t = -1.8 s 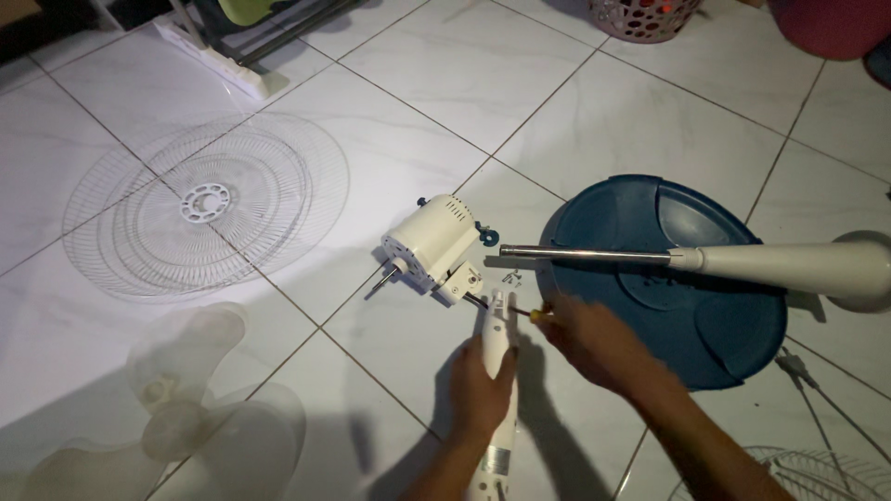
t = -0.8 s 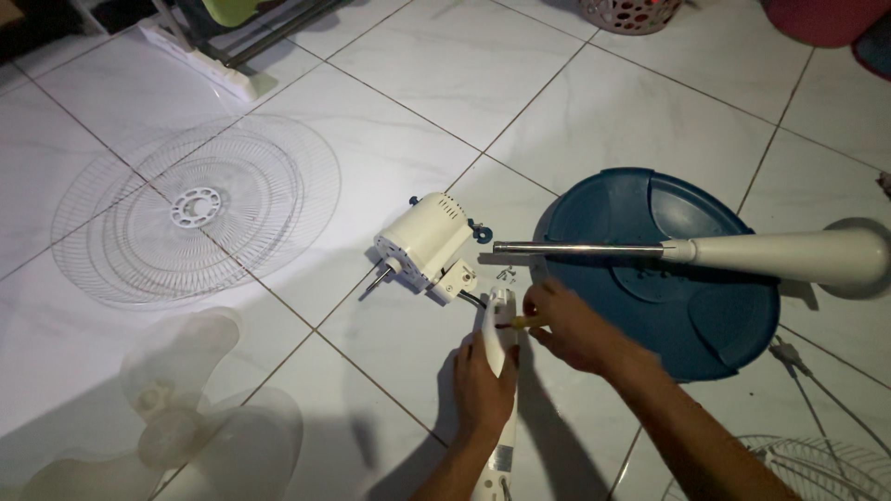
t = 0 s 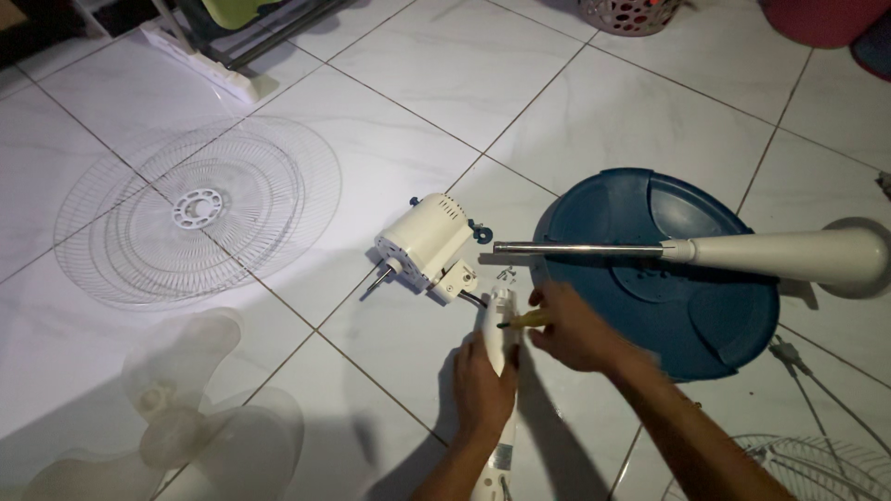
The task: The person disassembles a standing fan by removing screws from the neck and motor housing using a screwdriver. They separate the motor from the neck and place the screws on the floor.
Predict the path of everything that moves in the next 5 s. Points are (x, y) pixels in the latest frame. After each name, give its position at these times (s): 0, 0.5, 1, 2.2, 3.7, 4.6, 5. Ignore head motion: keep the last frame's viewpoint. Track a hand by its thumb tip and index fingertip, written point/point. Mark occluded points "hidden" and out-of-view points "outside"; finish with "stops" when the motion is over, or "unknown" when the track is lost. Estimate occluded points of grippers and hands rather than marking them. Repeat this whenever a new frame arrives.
white fan neck housing: (500, 397) (501, 396) (501, 398) (503, 379) stops
yellow-handled screwdriver: (530, 320) (528, 325) (526, 325) (523, 307) (518, 309) (537, 349) (544, 366)
left hand: (516, 353)/(484, 331) (514, 355)/(481, 333) (512, 357)/(480, 336) (514, 335)/(485, 318) stops
right hand: (514, 325)/(516, 313) (528, 325)/(530, 322) (527, 323)/(531, 322) (523, 312)/(524, 300) (521, 315)/(514, 310) (570, 304)/(581, 307) (552, 366)/(554, 364)

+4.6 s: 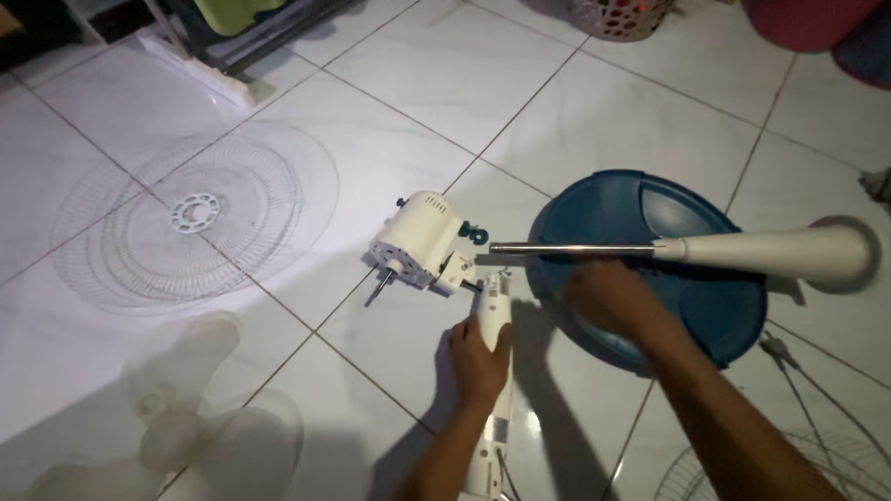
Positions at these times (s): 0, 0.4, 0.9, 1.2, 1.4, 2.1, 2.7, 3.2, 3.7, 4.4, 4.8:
white fan neck housing: (496, 376) (495, 376) (491, 383) (488, 381) (492, 379) (487, 371) (500, 350) (494, 347) (497, 350) (502, 331) (514, 351)
yellow-handled screwdriver: (530, 345) (539, 362) (547, 377) stops
left hand: (508, 330)/(480, 318) (509, 331)/(479, 319) (499, 337)/(484, 324) (488, 339)/(469, 327) (488, 344)/(470, 329) (505, 383)/(467, 350) (518, 382)/(480, 333) (508, 376)/(475, 326) (504, 388)/(475, 328) (506, 361)/(486, 322) (527, 368)/(489, 329)
right hand: (561, 301)/(572, 305) (545, 362)/(547, 361) (570, 329)/(569, 322) (535, 335)/(532, 332) (519, 331)/(517, 332) (505, 343)/(498, 340) (504, 361)/(502, 362) (507, 359)/(506, 349) (496, 367)/(489, 356) (377, 363)/(369, 314) (435, 359)/(441, 338)

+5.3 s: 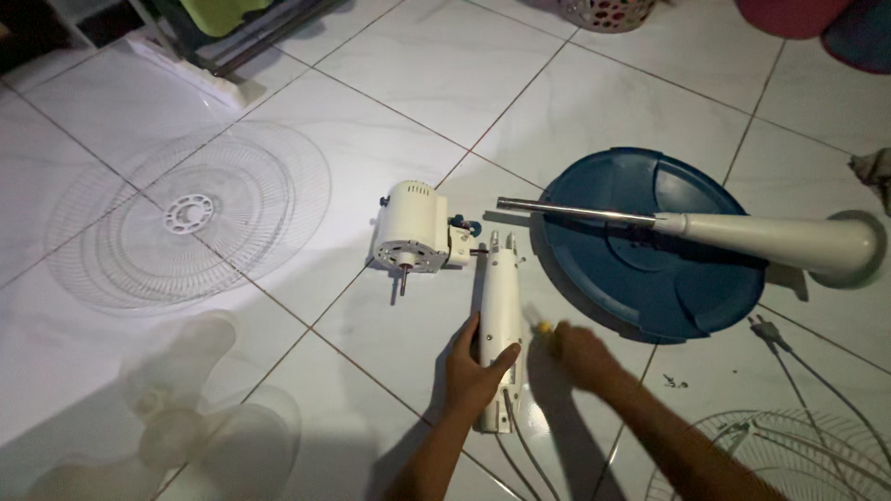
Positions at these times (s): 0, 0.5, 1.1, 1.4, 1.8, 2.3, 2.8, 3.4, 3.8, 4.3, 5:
yellow-handled screwdriver: (546, 328) (518, 329) (521, 333) (525, 332) (528, 331) (529, 329) stops
right hand: (547, 345)/(558, 344) (516, 340)/(517, 329) (522, 347)/(521, 338) (526, 347)/(525, 338) (528, 345)/(523, 331) (530, 339)/(535, 336) (529, 339)/(534, 346) (536, 342)/(525, 330) (537, 345)/(520, 329) (529, 340)/(537, 312) (536, 339)/(535, 317)

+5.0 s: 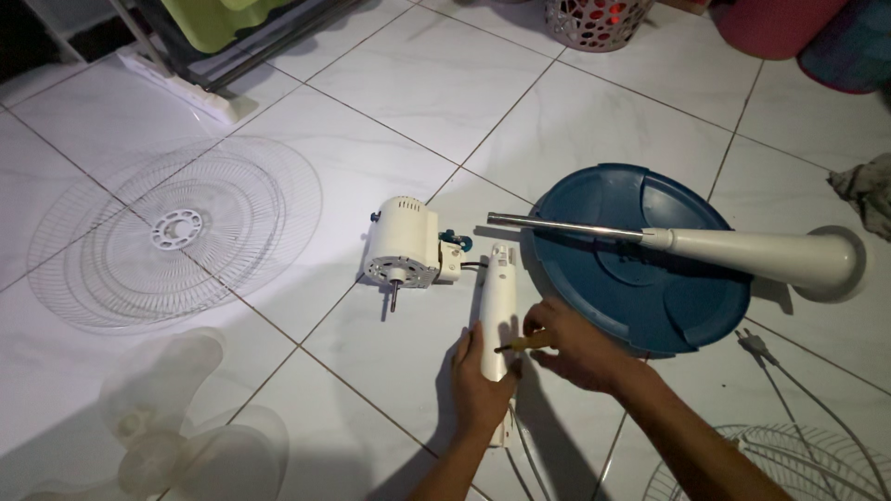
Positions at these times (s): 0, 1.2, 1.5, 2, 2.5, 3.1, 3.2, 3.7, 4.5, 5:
right hand: (528, 356)/(527, 334) (531, 341)/(535, 345) (527, 322)/(537, 341) (529, 327)/(541, 335) (531, 328)/(539, 355) (533, 354)/(512, 348) (525, 354)/(509, 349) (516, 353)/(531, 346) (519, 351)/(534, 360) (517, 356)/(541, 367)

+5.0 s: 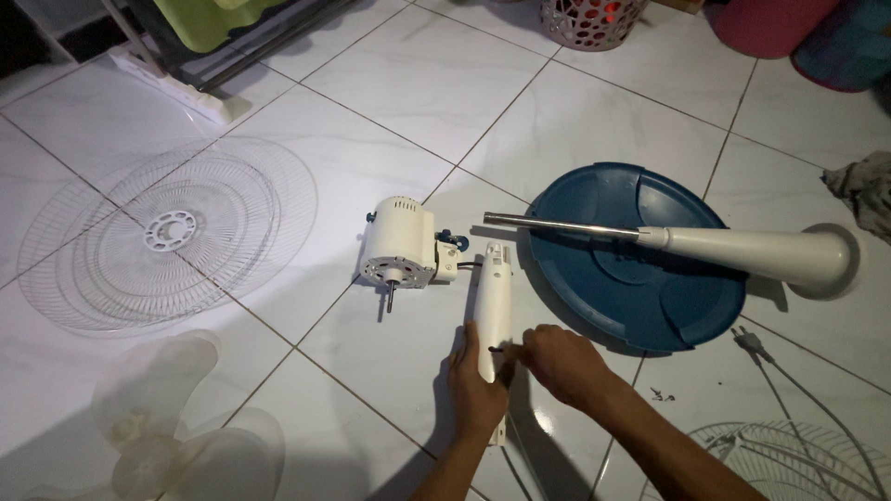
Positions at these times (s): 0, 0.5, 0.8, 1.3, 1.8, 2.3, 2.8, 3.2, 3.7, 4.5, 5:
yellow-handled screwdriver: (515, 349) (515, 347) (516, 348) (515, 350) (514, 350) (515, 348) (514, 347) (513, 349) (511, 348) (511, 350) (533, 332)
right hand: (512, 355)/(536, 366) (514, 352)/(529, 351) (513, 362)/(517, 335) (513, 364)/(526, 350) (512, 350)/(523, 349) (508, 350)/(526, 350) (514, 357)/(514, 344) (509, 361)/(517, 338) (508, 364)/(512, 339) (494, 355)/(515, 361) (525, 334)/(539, 339)

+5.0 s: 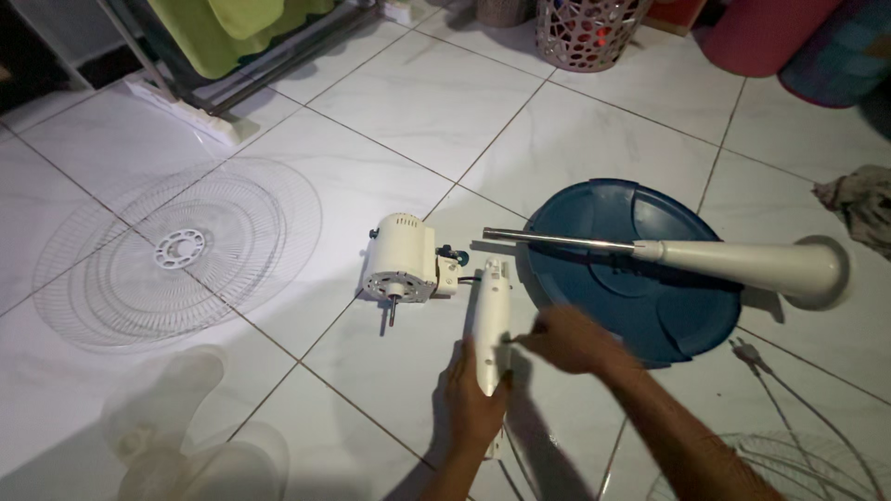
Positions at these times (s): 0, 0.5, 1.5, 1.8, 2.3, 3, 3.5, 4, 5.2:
white fan neck housing: (491, 356) (486, 350) (518, 357) (518, 357) (503, 361) (469, 336) (461, 339) (456, 349) (460, 327)
yellow-handled screwdriver: (526, 338) (529, 357) (556, 383) (556, 383) (556, 383) hidden hidden hidden hidden
white fan motor: (400, 259) (400, 259) (400, 259) (400, 259) (400, 259) (383, 249) (368, 251) (365, 254) (372, 246)
round blue fan base: (632, 271) (632, 271) (646, 270) (671, 264) (667, 263) (665, 252) stops
chrome fan pole with white conical sleeve: (664, 252) (664, 252) (684, 254) (724, 254) (712, 236) (674, 210) stops
small metal screw: hidden hidden hidden hidden hidden hidden hidden (475, 346) (481, 327)
left hand: (506, 377)/(465, 334) (503, 369)/(462, 331) (479, 373)/(441, 355) (464, 390)/(442, 379) (518, 370)/(469, 345) (486, 359)/(443, 338) (479, 363)/(438, 344) (474, 369)/(438, 352) (464, 362)/(440, 344)
right hand: (521, 342)/(535, 348) (530, 360)/(533, 358) (562, 355)/(566, 330) (609, 348)/(618, 321) (597, 346)/(604, 336) (489, 317)/(496, 304) (483, 307)/(484, 309) (487, 349)/(483, 345) (492, 330)/(483, 331)

